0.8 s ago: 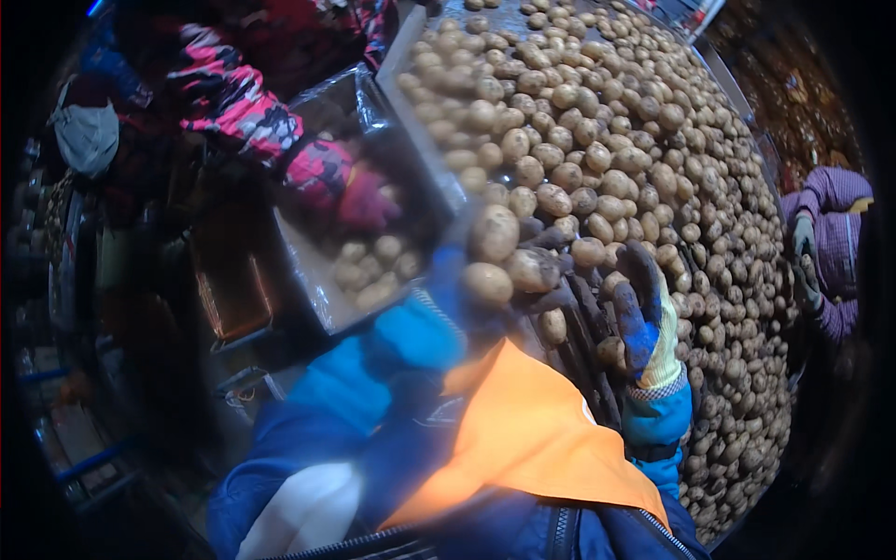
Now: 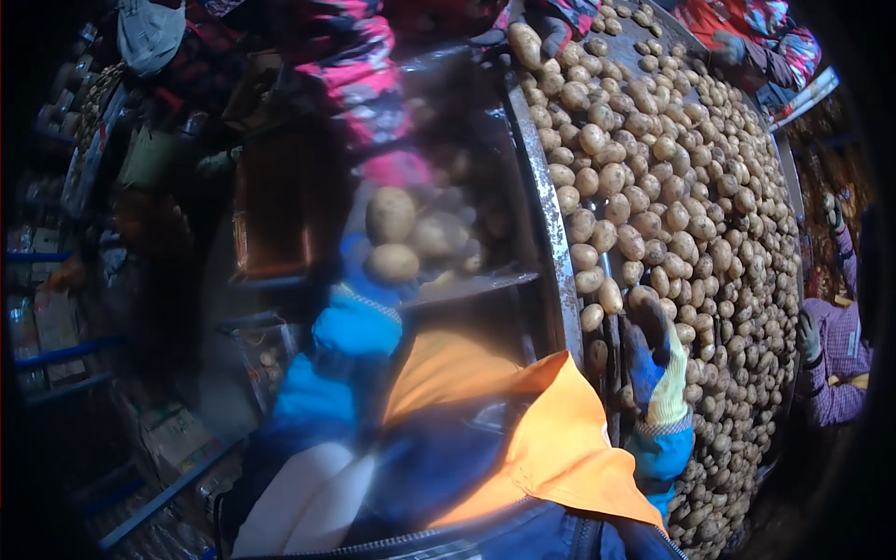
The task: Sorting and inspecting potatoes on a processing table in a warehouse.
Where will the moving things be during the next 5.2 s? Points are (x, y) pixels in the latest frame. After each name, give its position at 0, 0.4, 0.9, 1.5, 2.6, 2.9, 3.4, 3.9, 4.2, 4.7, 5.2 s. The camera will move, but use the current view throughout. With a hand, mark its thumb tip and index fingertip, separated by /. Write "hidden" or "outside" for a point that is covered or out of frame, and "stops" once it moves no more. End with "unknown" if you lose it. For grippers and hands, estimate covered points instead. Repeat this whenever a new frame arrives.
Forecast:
pair of pale potatoes: (392, 237) (518, 262) (460, 216) hidden hidden hidden hidden hidden hidden hidden hidden
large brown-spotted potato: (440, 235) (572, 271) (654, 299) (634, 288) (625, 310) (643, 325) (643, 290) (634, 301) (636, 304) (454, 209) hidden
left hand: (373, 181)/(431, 182) (510, 200)/(558, 213) (406, 173)/(454, 181) (526, 228)/(551, 206) (635, 338)/(640, 302) (648, 347)/(665, 302) (639, 294)/(649, 264) (628, 318)/(653, 325) (618, 297)/(639, 274) (419, 176)/(448, 165) (468, 193)/(469, 185)
right hand: (631, 332)/(645, 300) (566, 291)/(583, 230) (652, 318)/(653, 263) (613, 304)/(648, 249) (660, 296)/(613, 295) (640, 309)/(634, 294) (687, 297)/(702, 278) (630, 306)/(640, 278) (666, 296)/(659, 278) (664, 315)/(666, 295) (669, 311)/(656, 308)

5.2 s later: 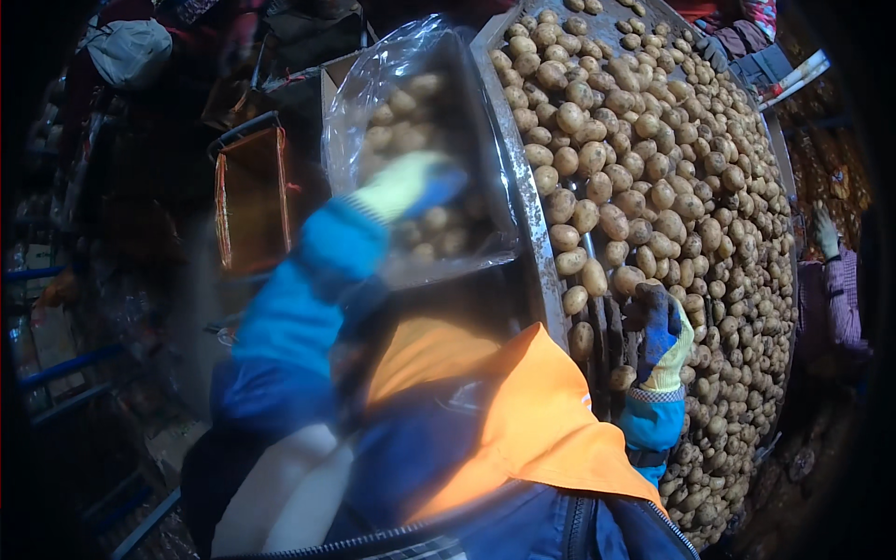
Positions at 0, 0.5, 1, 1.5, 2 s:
clear plastic box liner: (417, 154) (417, 154) (417, 164) (415, 177) (404, 184)
left hand: (444, 178)/(446, 170) (403, 213)/(383, 219) (378, 280)/(361, 269) (378, 328)/(373, 319) (385, 324)/(376, 324)
right hand: (656, 292)/(643, 289) (671, 312)/(659, 304) (660, 310)/(652, 303) (650, 305)/(654, 289) (512, 278)/(488, 243)

